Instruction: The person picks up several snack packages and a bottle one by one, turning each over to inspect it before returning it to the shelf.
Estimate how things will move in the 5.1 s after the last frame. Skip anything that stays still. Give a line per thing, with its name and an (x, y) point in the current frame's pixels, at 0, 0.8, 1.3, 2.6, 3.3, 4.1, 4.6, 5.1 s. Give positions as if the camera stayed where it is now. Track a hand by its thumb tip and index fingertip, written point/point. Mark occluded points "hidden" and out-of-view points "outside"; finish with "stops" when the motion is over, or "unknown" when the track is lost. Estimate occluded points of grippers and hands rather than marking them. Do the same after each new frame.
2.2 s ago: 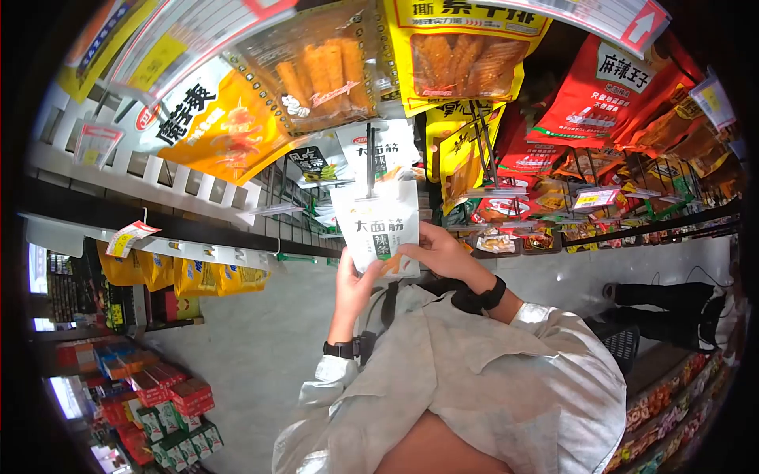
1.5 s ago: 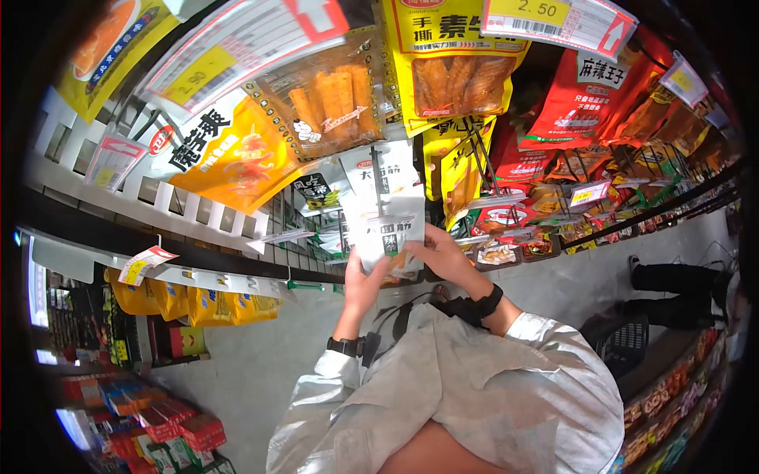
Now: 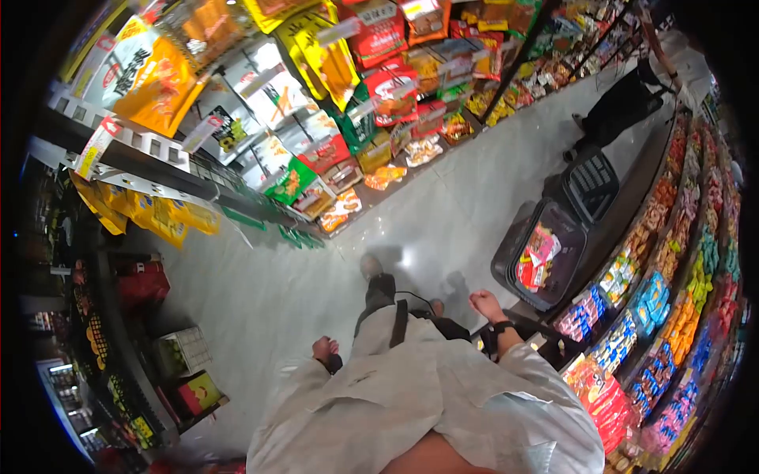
red crown-topped snack packet: (530, 271) (530, 271) (530, 271) (539, 268) (559, 202) (393, 226) (473, 196) (476, 197)
left hand: (327, 334)/(332, 338) (377, 289)/(377, 290) (373, 277)/(370, 280) (408, 322)/(400, 323) (416, 269)/(415, 273) (417, 251)/(398, 237) (468, 233)/(456, 225) (468, 228)/(459, 221)
right hand: (471, 295)/(470, 299) (512, 322)/(508, 321) (528, 287)/(525, 287) (524, 275)/(523, 276) (556, 231)/(558, 230) (451, 217)/(437, 181) (484, 211)/(468, 205) (488, 208)/(475, 208)

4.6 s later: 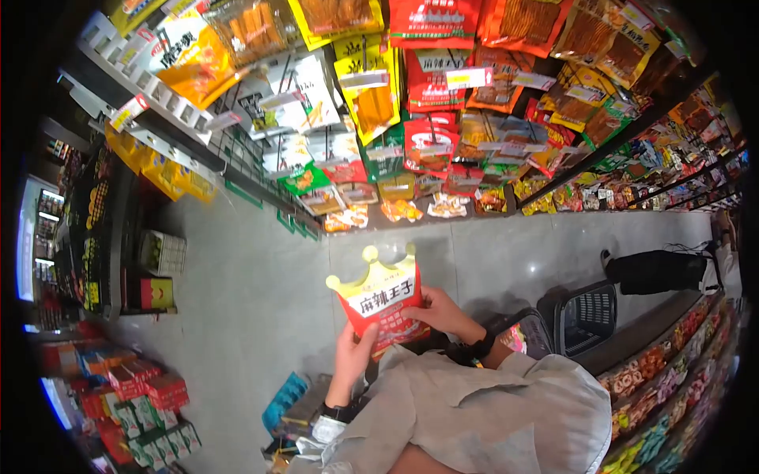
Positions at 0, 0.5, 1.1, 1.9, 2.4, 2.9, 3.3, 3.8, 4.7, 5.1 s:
red crown-topped snack packet: (383, 303) (383, 307) (296, 346) (384, 341) (509, 313) (521, 250) (481, 168) (450, 124) (451, 95) (441, 90)
left hand: (374, 325)/(372, 312) (376, 321)/(376, 310) (314, 364)/(316, 351) (377, 361)/(376, 344) (479, 340)/(473, 322) (492, 276)/(490, 257) (456, 205)/(452, 189) (434, 157)/(427, 151) (430, 118)/(430, 121) (423, 111)/(407, 101)
right hand: (404, 314)/(398, 300) (407, 316)/(399, 307) (327, 346)/(326, 336) (401, 369)/(396, 350) (495, 344)/(492, 330) (508, 288)/(508, 274) (508, 172)/(508, 162) (473, 126)/(471, 118) (468, 91)/(467, 85) (475, 114)/(472, 108)

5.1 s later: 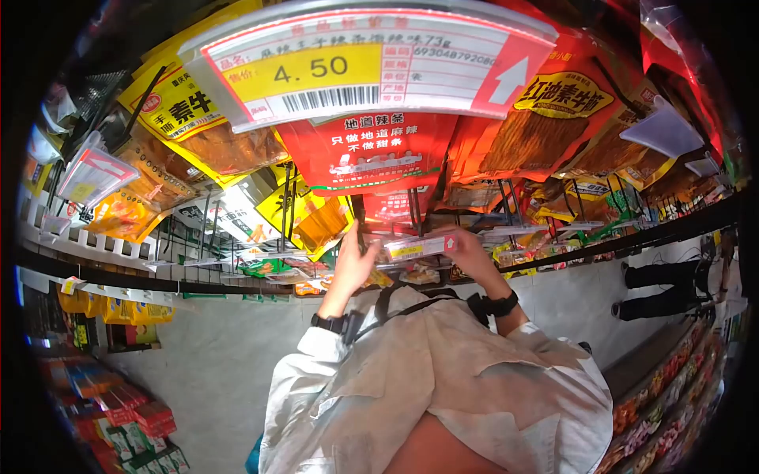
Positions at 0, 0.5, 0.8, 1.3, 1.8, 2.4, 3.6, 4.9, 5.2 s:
red crown-topped snack packet: (397, 217) (400, 196) stops
left hand: (374, 242)/(357, 223) (355, 358)/(360, 333) (351, 381)/(353, 363) (361, 402)/(359, 387) (370, 438)/(374, 429) (356, 456)/(356, 449) (325, 451)/(324, 443) (292, 447)/(302, 441) (294, 445)/(295, 442)
right hand: (438, 247)/(436, 234) (435, 336)/(426, 317) (425, 370)/(414, 352) (429, 400)/(419, 379) (432, 438)/(422, 421) (408, 455)/(398, 440) (375, 461)/(378, 444) outside/(337, 472) (334, 473)/(338, 470)

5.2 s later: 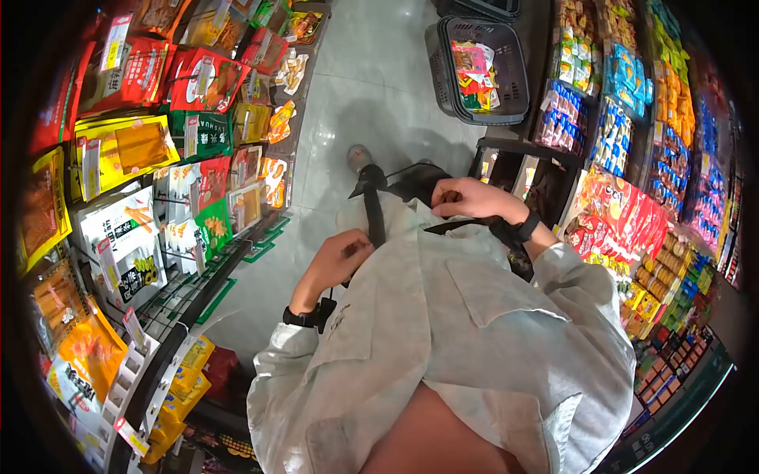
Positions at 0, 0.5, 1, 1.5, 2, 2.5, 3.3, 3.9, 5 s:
yellow snack packet: hidden hidden hidden hidden hidden hidden hidden (487, 81) outside
left hand: (369, 251)/(367, 248) (392, 237)/(379, 231) (385, 184)/(379, 183) (386, 135)/(374, 138) (402, 99)/(395, 102) (387, 80)/(375, 86) (355, 87)/(350, 92) (368, 165)/(367, 168) (309, 60)/(310, 63)
right hand: (438, 214)/(438, 208) (479, 210)/(479, 207) (483, 181)/(483, 179) (507, 176)/(507, 173) (530, 104)/(528, 105) (491, 74)/(489, 76) (499, 122)/(498, 126) (471, 78)/(469, 81) (489, 15)/(477, 4)

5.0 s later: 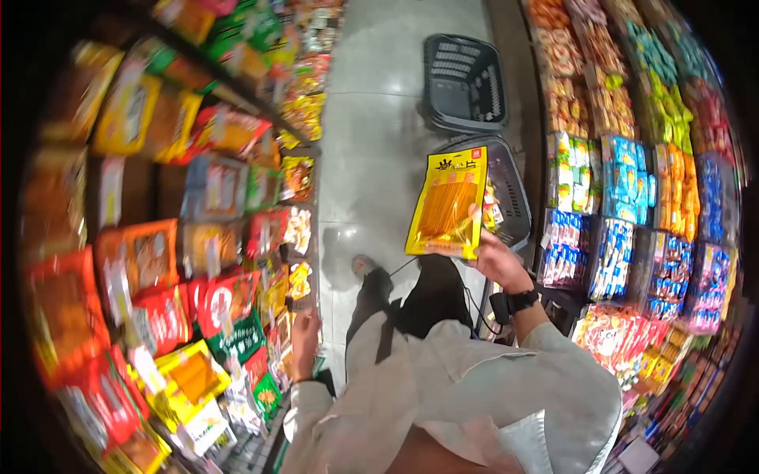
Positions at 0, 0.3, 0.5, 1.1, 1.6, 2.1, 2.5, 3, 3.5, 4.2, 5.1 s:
yellow snack packet: (449, 203) (304, 309) (279, 341) (335, 380) (367, 401) (390, 443) (398, 453) (385, 461) (357, 437) (341, 422) (254, 418)
left hand: (315, 314)/(317, 313) (287, 359)/(276, 330) (283, 402)/(264, 378) (364, 438)/(345, 433) (394, 444)/(371, 441) (407, 469)/(395, 465) outside/(400, 473) outside (376, 462)/(367, 463) (355, 446)/(347, 447) (269, 449)/(260, 445)
right hand: (477, 251)/(464, 227) (375, 364)/(356, 349) (351, 381)/(329, 368) (370, 402)/(339, 389) (396, 428)/(372, 413) (405, 463)/(392, 453) (412, 470)/(401, 459) outside unknown

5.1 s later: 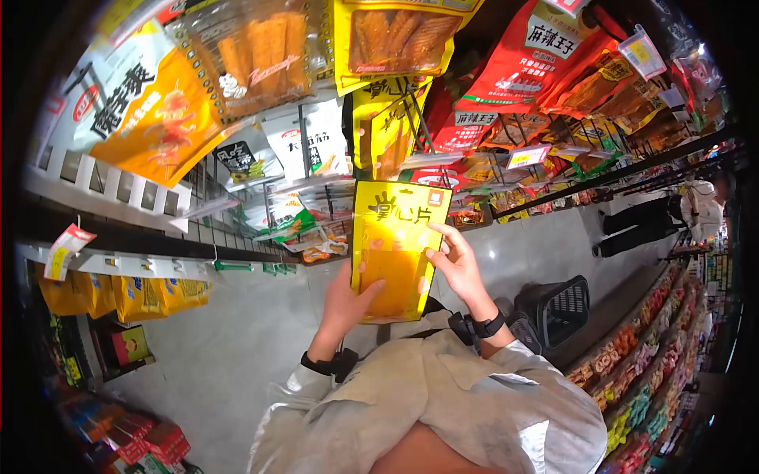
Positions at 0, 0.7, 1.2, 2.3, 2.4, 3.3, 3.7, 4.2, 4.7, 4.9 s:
yellow snack packet: (397, 251) (396, 192) (386, 154) (385, 130) stops
left hand: (381, 284)/(363, 264) (404, 216)/(385, 198) (396, 173)/(382, 165) (335, 287)/(336, 278) (327, 293)/(328, 290) (422, 349)/(416, 342) (472, 343)/(466, 337) (459, 356)/(467, 328) (465, 353)/(481, 333) (467, 352)/(483, 332)
right hand: (428, 253)/(429, 225) (442, 188)/(438, 171) (455, 170)/(449, 149) (427, 330)/(427, 323) (430, 356)/(431, 350) (436, 422)/(430, 422) (457, 424)/(451, 423) (494, 379)/(490, 378) (471, 364)/(471, 369) (469, 363)/(467, 368)

